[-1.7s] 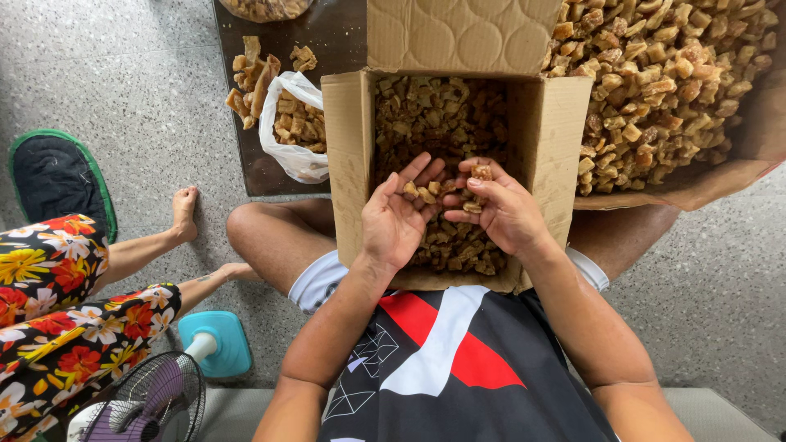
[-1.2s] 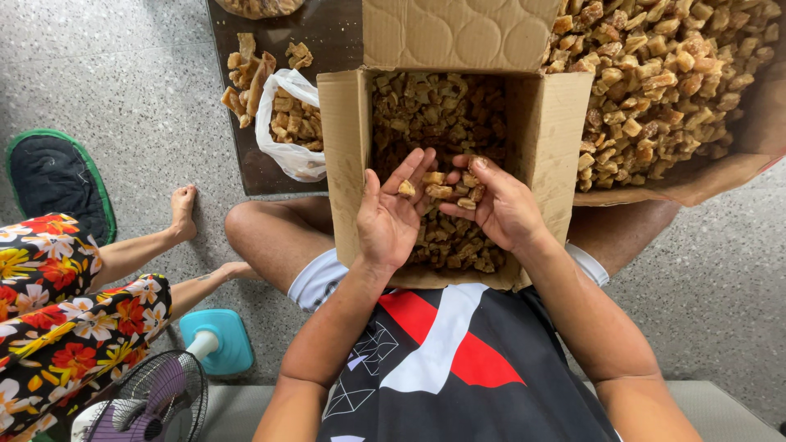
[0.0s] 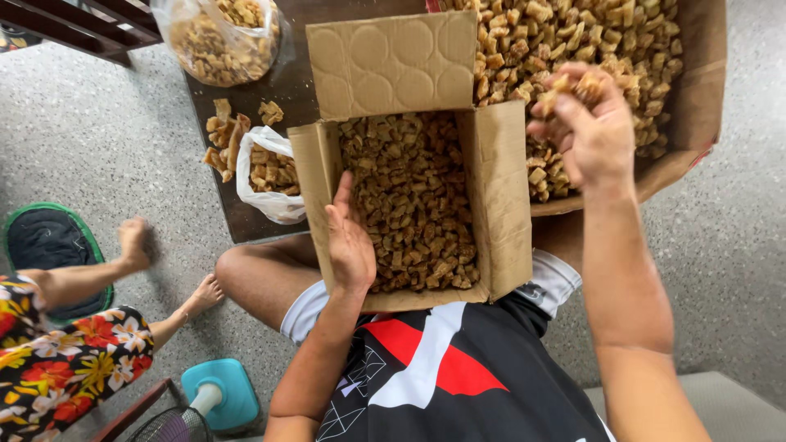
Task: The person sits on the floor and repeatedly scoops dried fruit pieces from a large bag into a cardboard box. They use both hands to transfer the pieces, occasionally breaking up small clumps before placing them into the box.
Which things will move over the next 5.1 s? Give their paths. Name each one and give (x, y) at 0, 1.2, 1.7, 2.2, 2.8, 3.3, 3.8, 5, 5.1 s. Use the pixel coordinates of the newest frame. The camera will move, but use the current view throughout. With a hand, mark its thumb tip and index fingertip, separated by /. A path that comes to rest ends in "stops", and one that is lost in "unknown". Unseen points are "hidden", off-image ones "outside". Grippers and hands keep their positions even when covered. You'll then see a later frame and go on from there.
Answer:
left hand: (328, 210)/(353, 174) (345, 210)/(365, 186) (359, 208)/(375, 188) (384, 205)/(408, 203) (383, 209)/(387, 184) (365, 208)/(373, 180) (345, 200)/(353, 173) (361, 198)/(370, 176) (365, 197)/(373, 175)
right hand: (565, 92)/(564, 75) (407, 253)/(403, 217) (429, 270)/(411, 239) (428, 198)/(400, 202) (439, 202)/(409, 194) (434, 197)/(411, 194) (549, 87)/(548, 61) (401, 219)/(404, 191) (411, 235)/(413, 217)

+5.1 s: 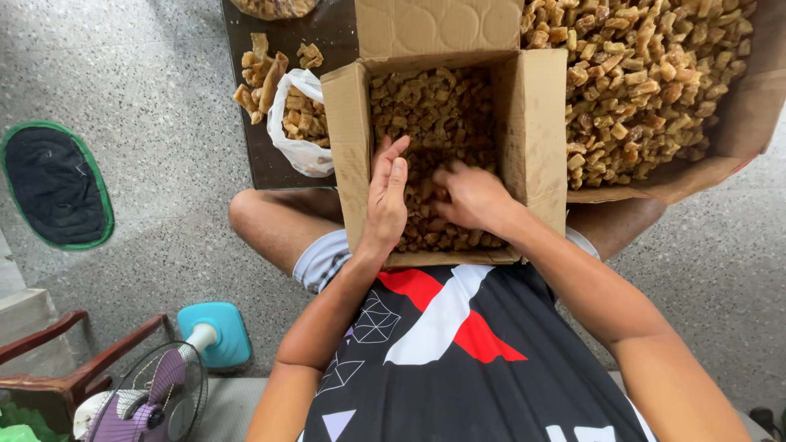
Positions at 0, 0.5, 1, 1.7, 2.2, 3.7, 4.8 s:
handful of dried fruit pieces: hidden (445, 187) (449, 190) (464, 181) (449, 182) hidden hidden
left hand: (399, 161)/(408, 140) (415, 167)/(433, 169) (414, 167)/(439, 162) (459, 208)/(459, 174) (434, 156)/(439, 147) (422, 167)/(431, 156) (429, 232)/(432, 226)
right hand: (437, 208)/(440, 189) (446, 179)/(431, 170) (470, 163)/(435, 164) (486, 153)/(446, 152) (467, 169)/(455, 161) (618, 65)/(618, 38) (441, 208)/(433, 182)

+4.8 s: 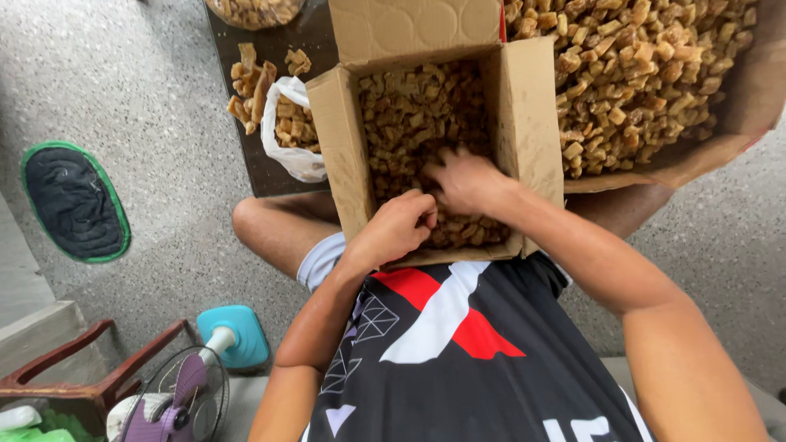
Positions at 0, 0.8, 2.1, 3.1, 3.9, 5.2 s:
handful of dried fruit pieces: hidden (460, 185) (456, 189) (441, 232) (609, 68) hidden
left hand: (426, 230)/(429, 223) (414, 178)/(424, 157) (430, 168)/(428, 162) (445, 230)/(453, 218) (441, 230)/(443, 202) (442, 225)/(436, 186)
right hand: (439, 204)/(430, 178) (470, 188)/(450, 158) (483, 142)/(437, 150) (452, 193)/(429, 186) (586, 72)/(610, 32) (469, 234)/(447, 199)

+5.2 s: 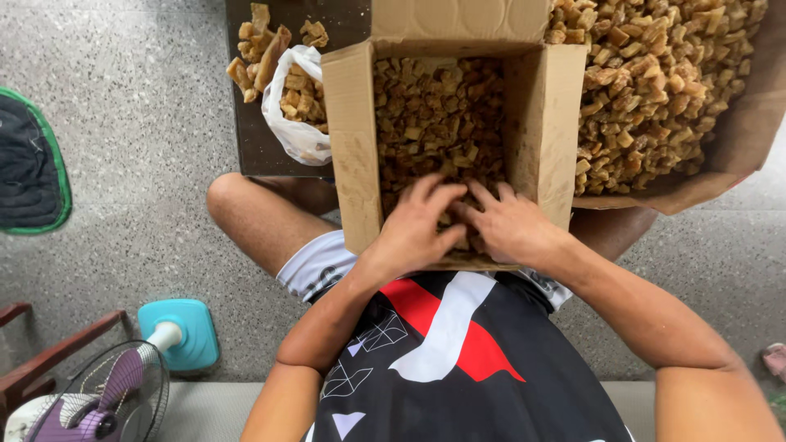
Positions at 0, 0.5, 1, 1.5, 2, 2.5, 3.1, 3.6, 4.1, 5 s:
open cardboard box: (445, 147) (445, 147) (445, 147) (445, 147) (445, 147) (445, 147) (445, 147) (454, 182) (447, 166) (447, 142)
handful of dried fruit pieces: hidden hidden hidden (462, 188) (450, 190) (421, 203) (490, 200) hidden hidden hidden
left hand: (458, 227)/(458, 184) (424, 191)/(430, 161) (434, 174)/(437, 145) (428, 173)/(446, 163) (420, 167)/(443, 162) (416, 172)/(424, 176) (470, 192)/(477, 192) (395, 170)/(374, 132) (372, 132)/(360, 94) (374, 131)/(361, 97)
right hand: (482, 239)/(462, 201) (476, 234)/(436, 214) (476, 230)/(444, 180) (479, 184)/(459, 159) (479, 183)/(455, 160) (443, 196)/(444, 165) (508, 161)/(484, 166) (645, 94)/(741, 31) (535, 139)/(553, 81) (513, 249)/(502, 238)

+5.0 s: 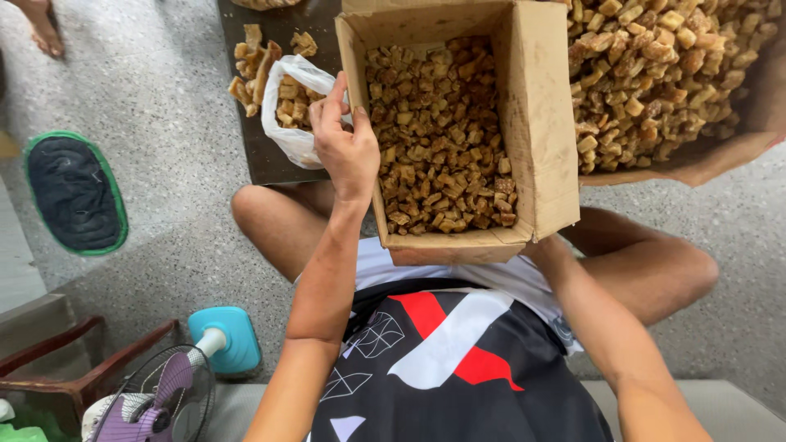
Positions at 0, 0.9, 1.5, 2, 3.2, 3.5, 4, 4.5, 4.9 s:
open cardboard box: (442, 125) (433, 94) (426, 87) stops
left hand: (358, 111)/(342, 76) (352, 78)/(336, 38) (381, 64)/(366, 31) (410, 93)/(401, 69) (428, 96)/(422, 91) (394, 71)/(416, 64) (404, 67)/(419, 59) (406, 74)/(420, 53) (413, 69)/(431, 42)
right hand: (520, 231)/(509, 222) (543, 229)/(533, 226) (439, 189)/(420, 121) (425, 160)/(426, 109) (488, 45)/(459, 38) (502, 37)/(453, 44) (478, 51)/(444, 44) (476, 52)/(451, 44) (451, 76)/(443, 49)

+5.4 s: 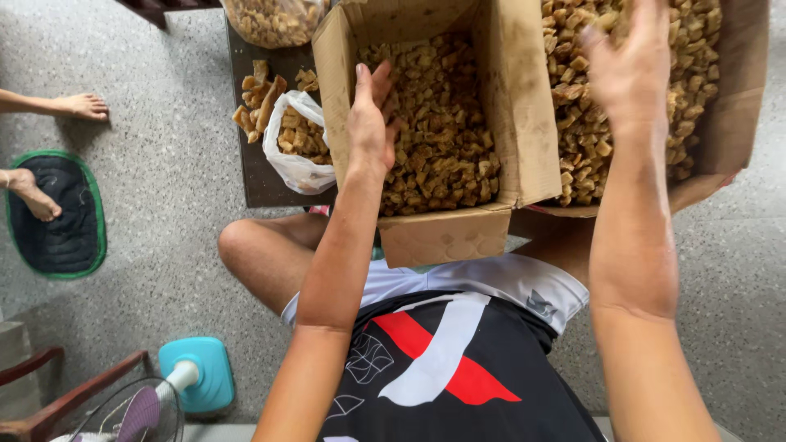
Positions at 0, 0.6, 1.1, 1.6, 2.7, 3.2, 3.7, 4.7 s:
handful of dried fruit pieces: hidden hidden (440, 105) (451, 87) (448, 83) (444, 87) (510, 87) hidden
left hand: (359, 73)/(387, 64) (364, 77)/(387, 72) (383, 68)/(417, 77) (389, 78)/(411, 79) (411, 81)/(421, 86) (385, 67)/(417, 62) (376, 73)/(389, 68) (389, 82)/(388, 80)
right hand: (590, 36)/outside (420, 187)/(413, 133) (441, 66)/(419, 76) (468, 60)/(438, 56) (476, 57)/(443, 58) (422, 95)/(426, 72) (494, 79)/(494, 71) (431, 170)/(420, 140)

